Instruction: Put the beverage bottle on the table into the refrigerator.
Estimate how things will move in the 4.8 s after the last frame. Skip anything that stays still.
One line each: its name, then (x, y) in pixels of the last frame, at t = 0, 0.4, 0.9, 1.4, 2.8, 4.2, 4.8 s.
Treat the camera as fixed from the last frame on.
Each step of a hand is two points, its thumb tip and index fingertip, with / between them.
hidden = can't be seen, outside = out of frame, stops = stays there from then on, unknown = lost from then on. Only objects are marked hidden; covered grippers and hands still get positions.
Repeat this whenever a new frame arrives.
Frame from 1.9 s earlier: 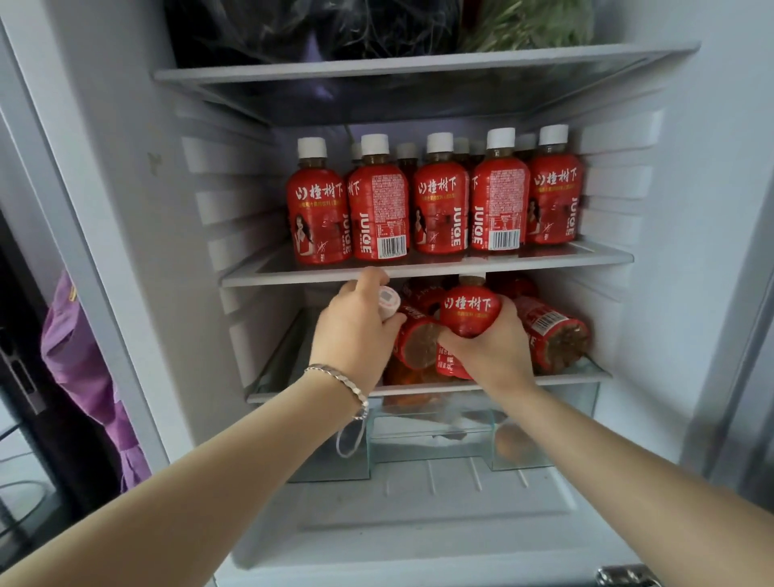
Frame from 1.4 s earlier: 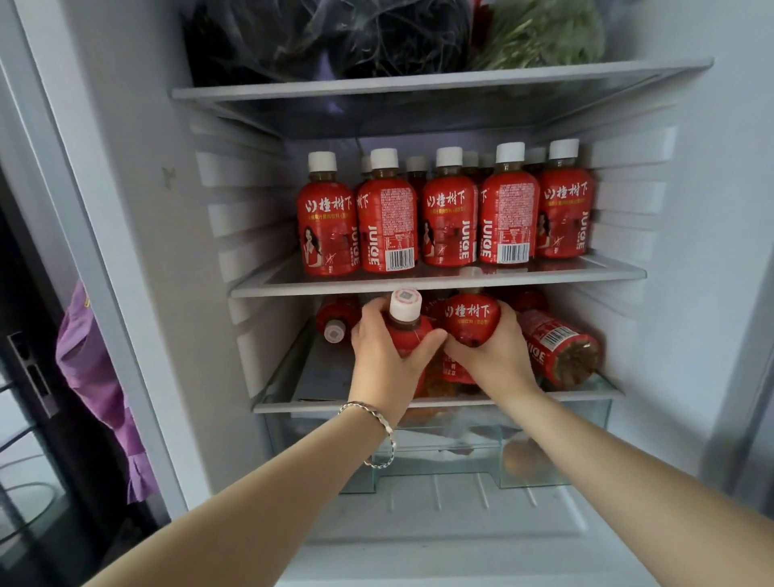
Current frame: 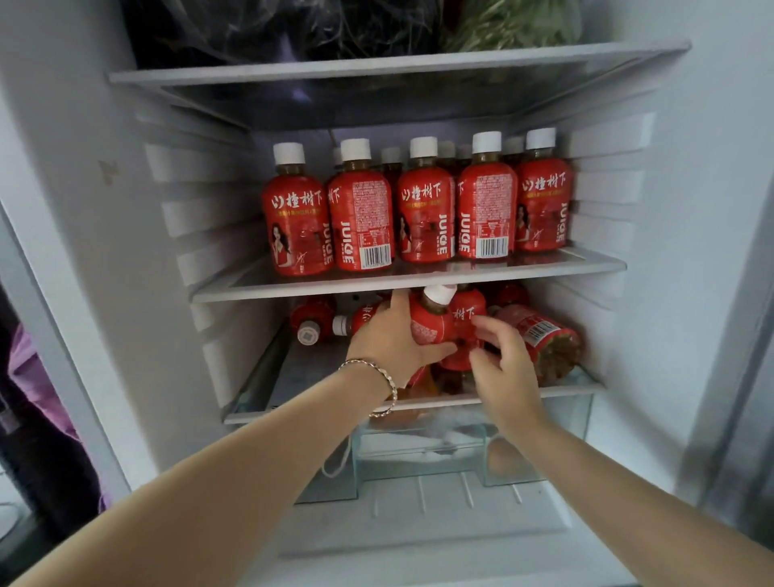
red juice bottle: (428, 327) (400, 339) (385, 341) stops
left hand: (455, 344)/(410, 287) (430, 324)/(383, 294) (324, 378)/(324, 381) outside unknown
right hand: (472, 346)/(467, 315) (431, 348)/(428, 323) (372, 365)/(377, 369) outside unknown

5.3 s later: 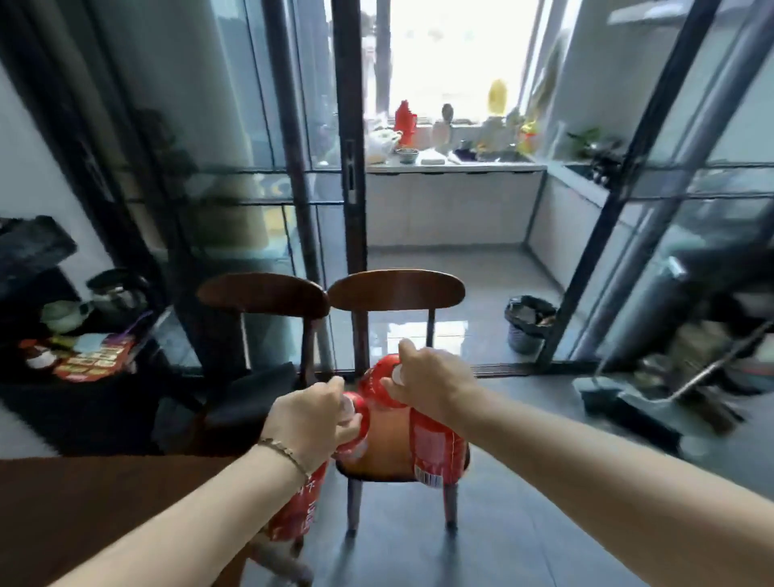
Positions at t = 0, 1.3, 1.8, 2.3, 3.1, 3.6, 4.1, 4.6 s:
red juice bottle: (296, 502) outside outside outside outside outside outside outside
red juice bottle: (352, 426) outside outside outside outside outside outside outside
red juice bottle: (385, 381) outside outside outside outside stops
red juice bottle: (437, 445) outside outside outside outside outside outside outside
left hand: (366, 405)/(344, 396) outside outside outside outside outside outside outside
right hand: (382, 371)/(399, 353) outside outside outside outside outside outside outside

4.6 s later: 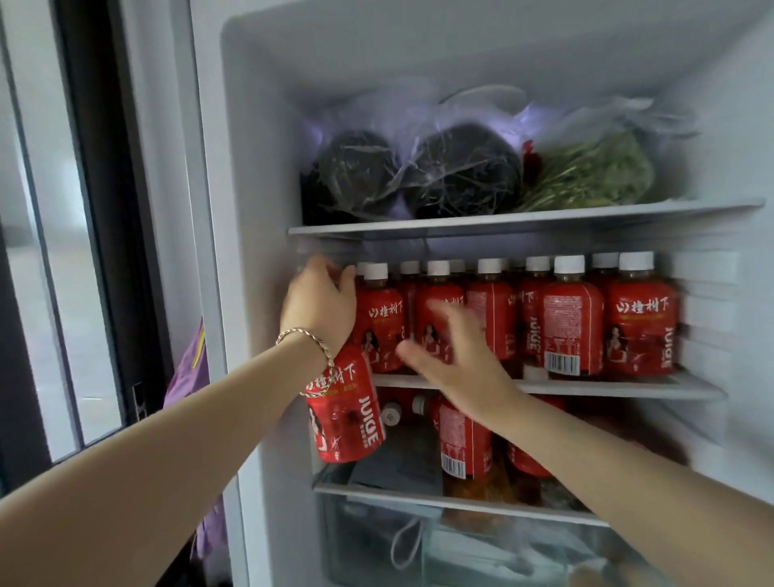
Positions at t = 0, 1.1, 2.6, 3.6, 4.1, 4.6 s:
red juice bottle: (346, 403) (373, 322) hidden hidden hidden hidden
left hand: (348, 260)/(340, 271) (381, 354)/(388, 308) unknown
right hand: (388, 349)/(419, 294) (464, 310)/(516, 268) unknown

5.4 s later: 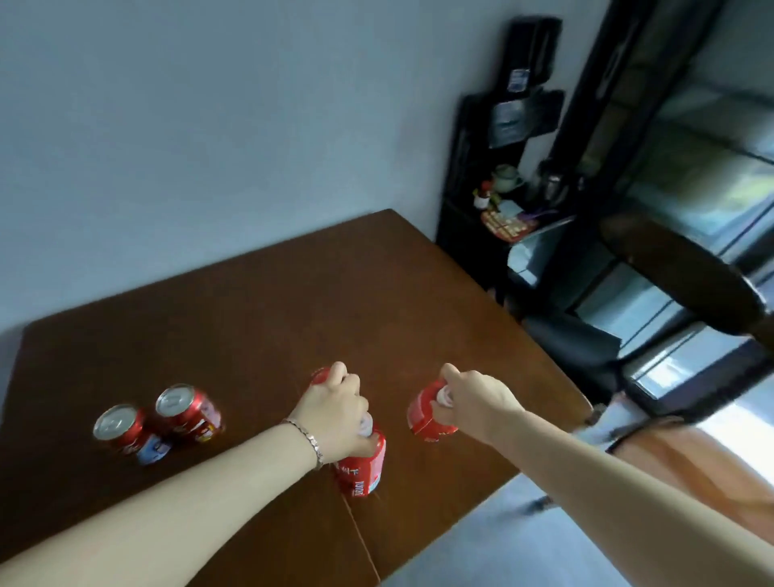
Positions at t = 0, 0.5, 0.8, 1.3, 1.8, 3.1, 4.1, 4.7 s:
red juice bottle: (360, 460) outside outside hidden hidden hidden hidden hidden
red juice bottle: (432, 411) outside hidden hidden hidden hidden hidden hidden
left hand: (386, 433)/(362, 402) outside unknown
right hand: (430, 398)/(443, 379) outside unknown

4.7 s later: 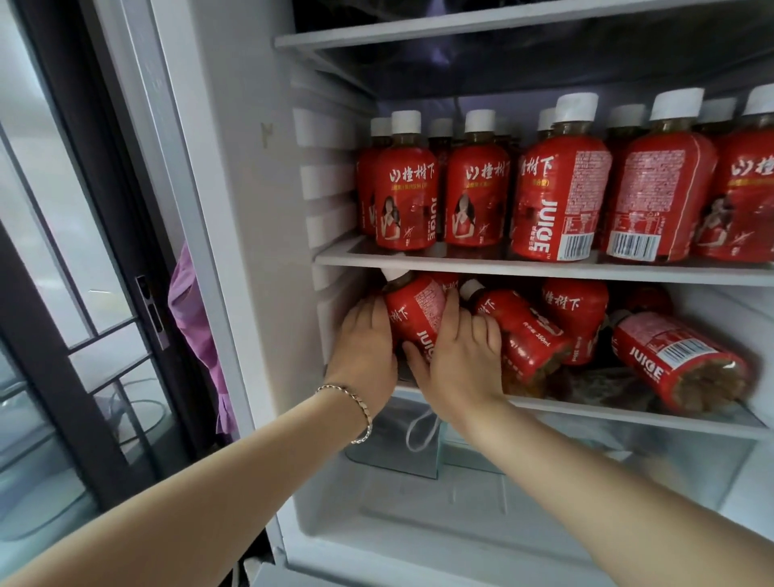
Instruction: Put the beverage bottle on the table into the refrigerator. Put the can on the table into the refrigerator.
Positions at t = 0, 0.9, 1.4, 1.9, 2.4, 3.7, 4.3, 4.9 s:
red juice bottle: (381, 318) (375, 323) (370, 329) stops
left hand: (383, 335)/(380, 285) (370, 390)/(375, 343) outside unknown
right hand: (402, 339)/(454, 284) (425, 363)/(435, 313) outside unknown

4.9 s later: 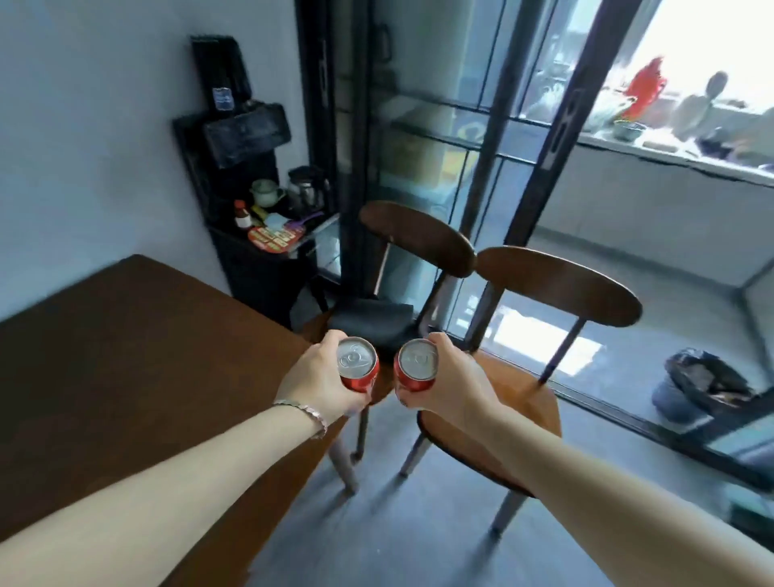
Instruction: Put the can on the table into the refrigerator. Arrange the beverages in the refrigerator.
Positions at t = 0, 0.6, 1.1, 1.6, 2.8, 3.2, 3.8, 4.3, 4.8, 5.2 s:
red and blue cola can: (357, 364) outside outside hidden hidden hidden hidden hidden hidden hidden
red and yellow cola can: (416, 366) outside outside hidden hidden hidden hidden hidden hidden hidden
left hand: (375, 393)/(353, 344) outside outside unknown
right hand: (393, 395)/(415, 344) outside outside unknown

